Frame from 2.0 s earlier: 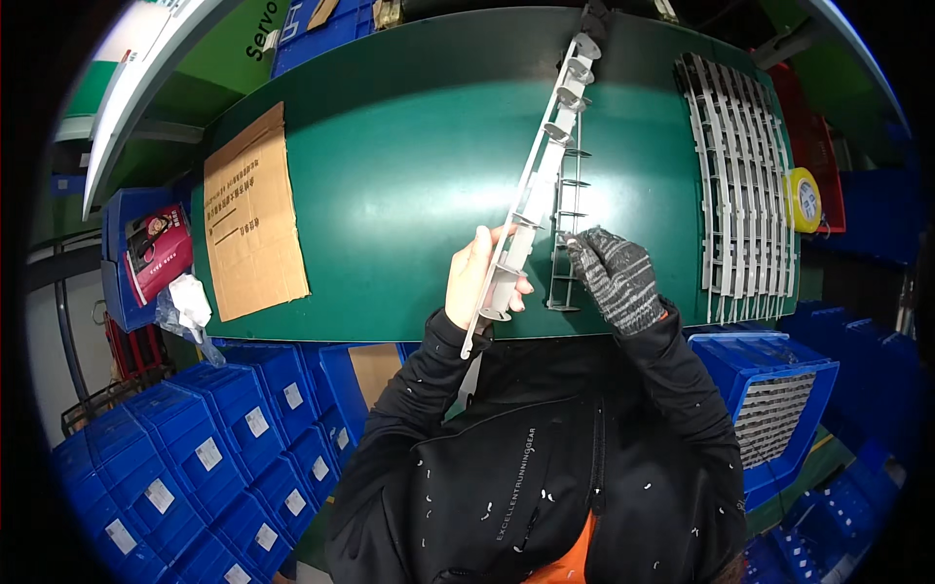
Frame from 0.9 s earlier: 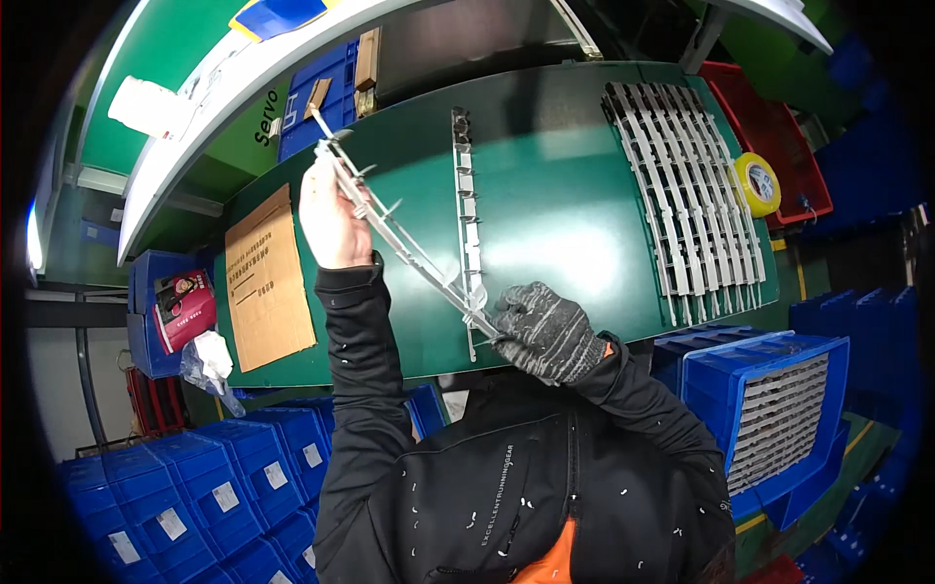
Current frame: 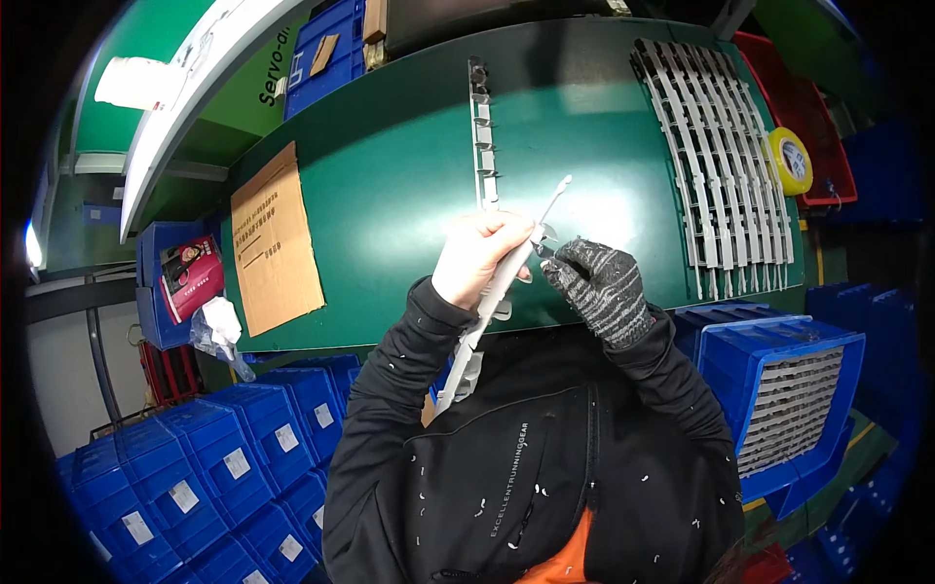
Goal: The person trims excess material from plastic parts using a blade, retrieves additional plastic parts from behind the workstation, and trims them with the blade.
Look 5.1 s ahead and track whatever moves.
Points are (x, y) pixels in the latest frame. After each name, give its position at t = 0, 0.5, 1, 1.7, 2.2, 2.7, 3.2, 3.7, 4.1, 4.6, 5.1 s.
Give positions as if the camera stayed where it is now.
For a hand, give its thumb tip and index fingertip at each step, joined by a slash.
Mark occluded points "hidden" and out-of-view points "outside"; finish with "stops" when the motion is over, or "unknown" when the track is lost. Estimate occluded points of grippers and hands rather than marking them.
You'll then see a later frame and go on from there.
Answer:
gray plastic louver strip: (488, 304) (490, 310) (380, 278) (548, 256) (541, 267) (521, 256) (520, 256) (516, 252) (517, 256) (519, 257) (528, 251)
small trimming blade: (544, 250) (610, 232) (620, 214) hidden hidden (557, 246) (574, 236) (568, 236) (559, 240) (563, 240) (583, 221)
left hand: (526, 224)/(535, 233) (537, 228)/(545, 245) (332, 214)/(355, 225) (329, 268)/(363, 282) (550, 219)/(581, 260) (523, 206)/(556, 221) (522, 205)/(554, 226) (517, 205)/(545, 223) (516, 210)/(546, 227) (517, 209)/(550, 228) (530, 218)/(531, 236)
right hand: (549, 271)/(559, 267) (598, 245)/(606, 238) (601, 237)/(588, 242) (683, 189)/(675, 190) (604, 199)/(599, 194) (570, 262)/(580, 257) (584, 253)/(591, 252) (577, 255)/(584, 254) (568, 259)/(576, 255) (573, 260)/(579, 256) (599, 236)/(593, 240)

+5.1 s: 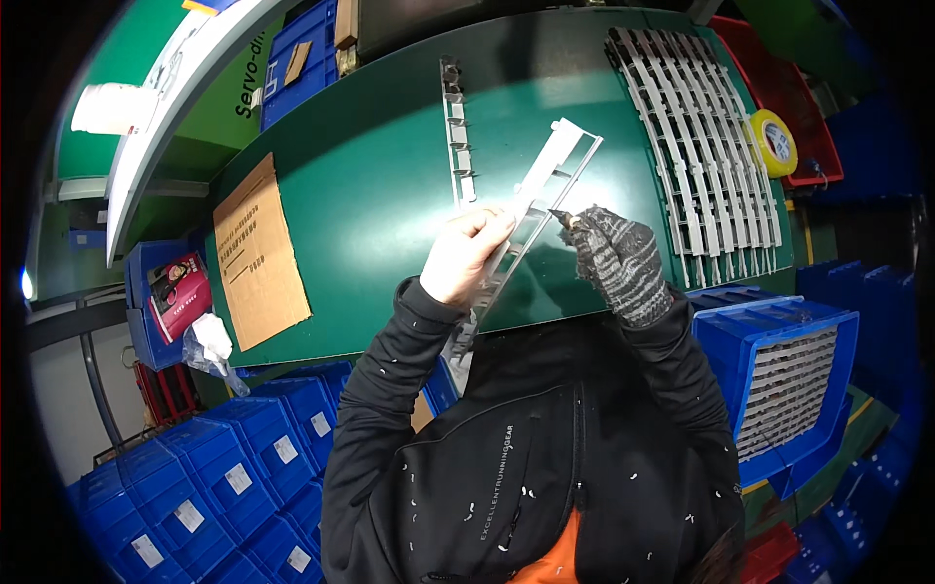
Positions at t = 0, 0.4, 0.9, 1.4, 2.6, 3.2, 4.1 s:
gray plastic louver strip: (463, 175) (463, 175) (463, 175) (463, 175) (463, 175) (463, 175) (491, 181)
gray plastic louver strip: (507, 251) (519, 255) (531, 266) (553, 243) (565, 175) (566, 155) (565, 177)
small trimming blade: (561, 218) (559, 212) (598, 192) hidden hidden hidden (593, 207)
left hand: (507, 217)/(510, 235) (519, 229)/(513, 247) (527, 235)/(532, 251) (512, 246)/(521, 236) (512, 240)/(527, 256) (519, 246)/(511, 256) (487, 233)/(479, 214)
right hand: (578, 232)/(572, 236) (567, 234)/(568, 231) (588, 217)/(580, 217) (634, 179)/(622, 172) (564, 249)/(564, 243) (563, 268)/(554, 303) (585, 229)/(577, 220)

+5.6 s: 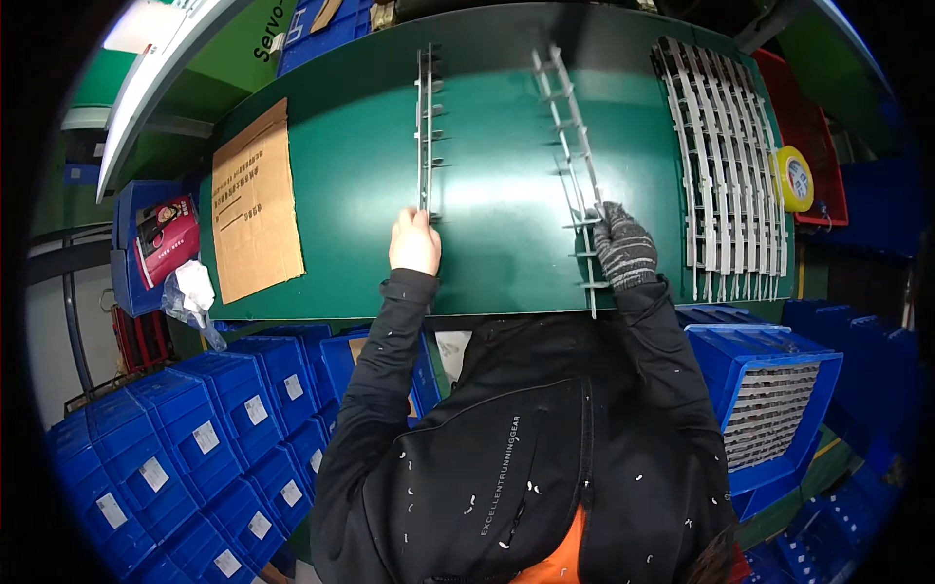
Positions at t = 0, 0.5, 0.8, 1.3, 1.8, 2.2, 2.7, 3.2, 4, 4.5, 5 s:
gray plastic louver strip: (425, 161) (334, 184) (319, 181) (456, 170) (533, 176) (549, 197) (549, 194) (552, 196) (556, 158) (577, 149) (654, 160)
gray plastic louver strip: (579, 164) (593, 161) (410, 331) (585, 163) (575, 183) (582, 206) (582, 205) (584, 207) (562, 163) (582, 153) (660, 162)
small trimming blade: hidden hidden hidden hidden (607, 207) (614, 222) (612, 222) (613, 224) hidden hidden (588, 271)
left hand: (423, 228)/(421, 217) (369, 250)/(355, 230) (359, 262)/(344, 243) (446, 228)/(443, 213) (522, 204)/(532, 196) (531, 219)/(541, 214) (529, 221)/(541, 218) (532, 223)/(541, 222) (552, 232)/(552, 227) (583, 167)/(564, 149) (669, 162)/(647, 143)
right hand: (604, 223)/(609, 203) (602, 223)/(612, 206) (468, 308)/(472, 294) (598, 223)/(611, 212) (590, 231)/(583, 226) (597, 249)/(588, 238) (596, 249)/(586, 238) (599, 250)/(586, 240) (576, 236)/(592, 213) (595, 236)/(617, 207) (588, 281)/(595, 272)

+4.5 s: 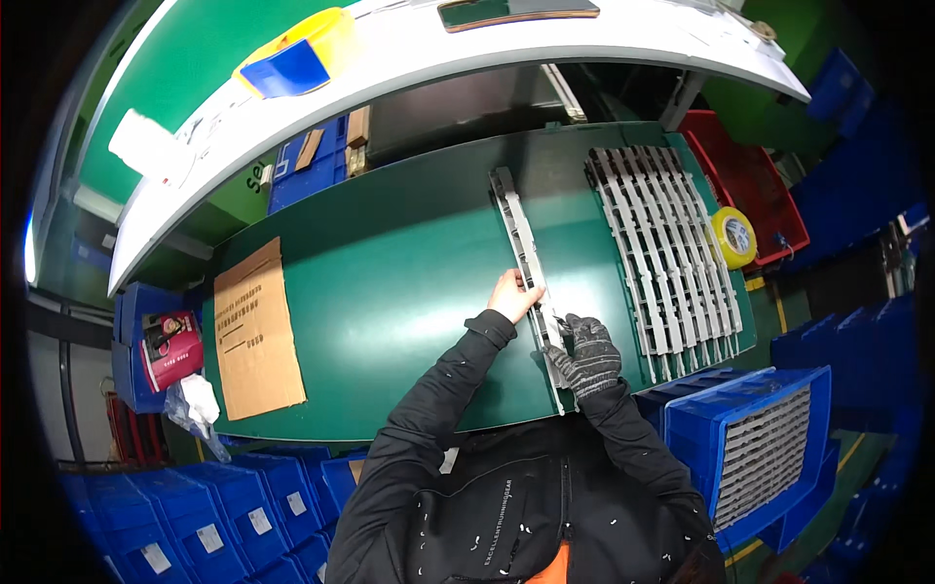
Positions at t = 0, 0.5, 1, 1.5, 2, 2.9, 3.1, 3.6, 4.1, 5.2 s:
gray plastic louver strip: (530, 274) (605, 266) (612, 261) stops
gray plastic louver strip: (536, 277) (611, 266) (617, 260) stops
small trimming blade: hidden (556, 380) (575, 365) (581, 371) hidden hidden (589, 372) (546, 344) (533, 374) (585, 291)
gray plastic louver strip: hidden hidden hidden (413, 87) (412, 93) hidden hidden (456, 240) (454, 319) (507, 381)
gray plastic louver strip: hidden hidden hidden (505, 69) (505, 69) hidden hidden (483, 241) (484, 296) (484, 296)
left hand: (540, 289)/(522, 274) (616, 265)/(594, 251) (498, 281)/(462, 241) (473, 235)/(439, 194) (404, 130)/(395, 117) (497, 97)/(496, 86) (501, 135)/(494, 133) (467, 366)/(470, 348) (466, 340)/(433, 314) (493, 383)/(515, 369)
right hand: (554, 350)/(571, 321) (556, 389)/(562, 379) (571, 375)/(572, 381) (577, 378)/(580, 386) (586, 376)/(589, 391) (581, 377)/(583, 397) (584, 373)/(583, 394) (542, 355)/(546, 360) (537, 382)/(533, 386) (558, 312)/(554, 322)

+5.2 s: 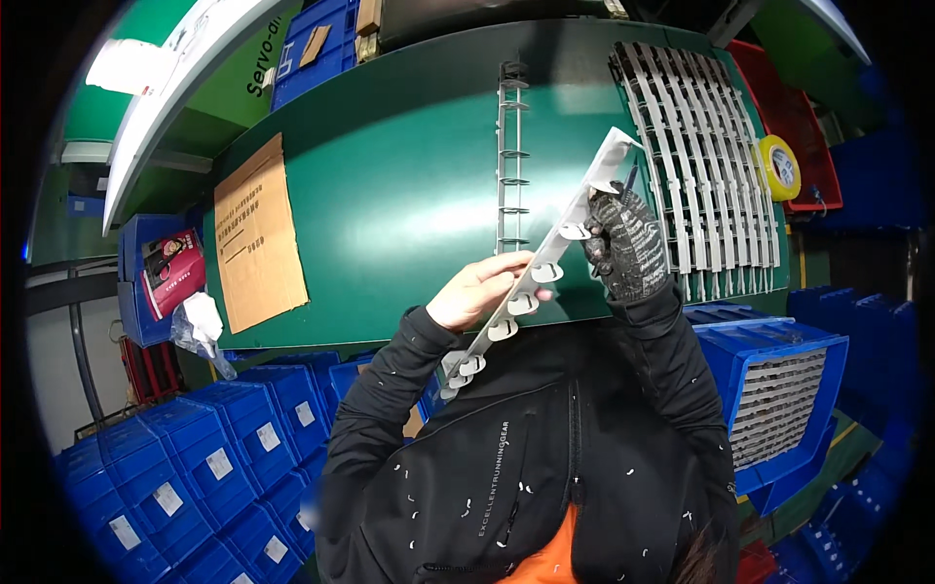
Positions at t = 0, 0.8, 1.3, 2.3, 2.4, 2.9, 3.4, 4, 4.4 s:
small trimming blade: (631, 178) (575, 226) (561, 251) hidden hidden (626, 213) (599, 219) (567, 227) (580, 219)
gray plastic louver strip: (544, 266) (526, 267) (519, 259) (582, 235) (576, 231) (584, 247) (558, 242) (530, 226) (544, 224)
left hand: (517, 275)/(541, 262) (514, 282)/(530, 262) (512, 265)/(533, 250) (511, 283)/(533, 265) (509, 281)/(533, 260) (523, 296)/(548, 269) (521, 271)/(542, 264) (535, 282)/(531, 266) (537, 279)/(535, 264)
right hand: (599, 198)/(593, 210) (595, 236)/(591, 237) (579, 263)/(583, 256) (697, 167)/(661, 158) (703, 167)/(664, 160) (632, 224)/(621, 219) (613, 235)/(601, 243) (584, 239)/(586, 239) (590, 238)/(588, 238)

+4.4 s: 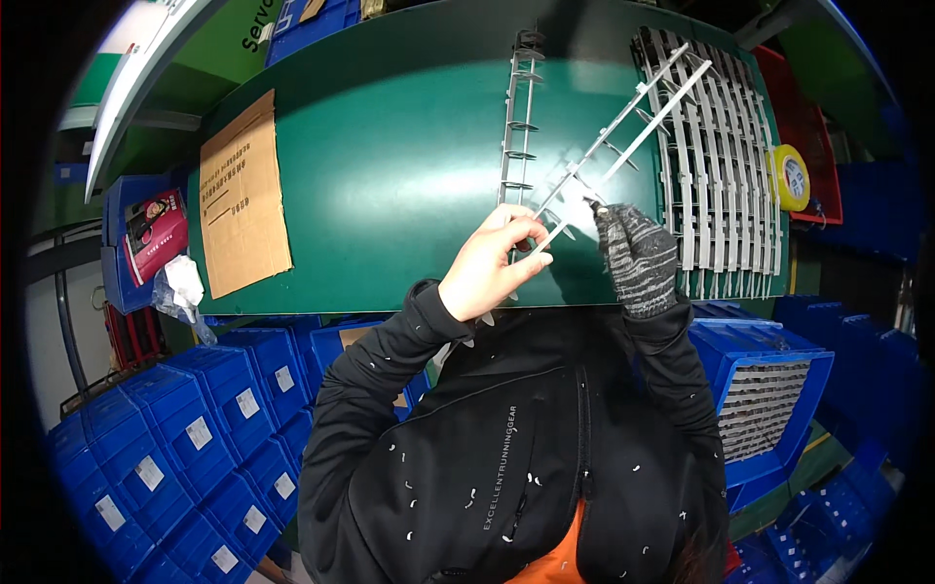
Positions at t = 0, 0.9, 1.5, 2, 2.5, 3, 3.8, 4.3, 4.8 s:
small trimming blade: (592, 204) (572, 207) (557, 210) (614, 167) (554, 122) (496, 213) (511, 182) (555, 199) (493, 300)
gray plastic louver strip: (561, 209) (580, 147) (588, 144) (559, 151) (541, 147) (491, 152) (463, 151) stops
gray plastic louver strip: (517, 152) (517, 152) (517, 152) (517, 152) (517, 152) (517, 152) (525, 155) (555, 164) (404, 174)
left hand: (540, 262)/(539, 246) (510, 222)/(519, 234) (522, 212)/(531, 227) (500, 213)/(504, 225) (497, 221)/(504, 197) (428, 186)/(470, 186) (501, 256)/(516, 227) (451, 485)/(500, 494) (275, 58)/(312, 53)
right hand: (601, 226)/(598, 224) (628, 193)/(612, 184) (573, 231)/(572, 222) (609, 189)/(587, 197) (538, 144)/(530, 145) (501, 228)/(501, 228) (508, 209)/(529, 180) (555, 216)/(561, 202) (519, 299)/(512, 273)

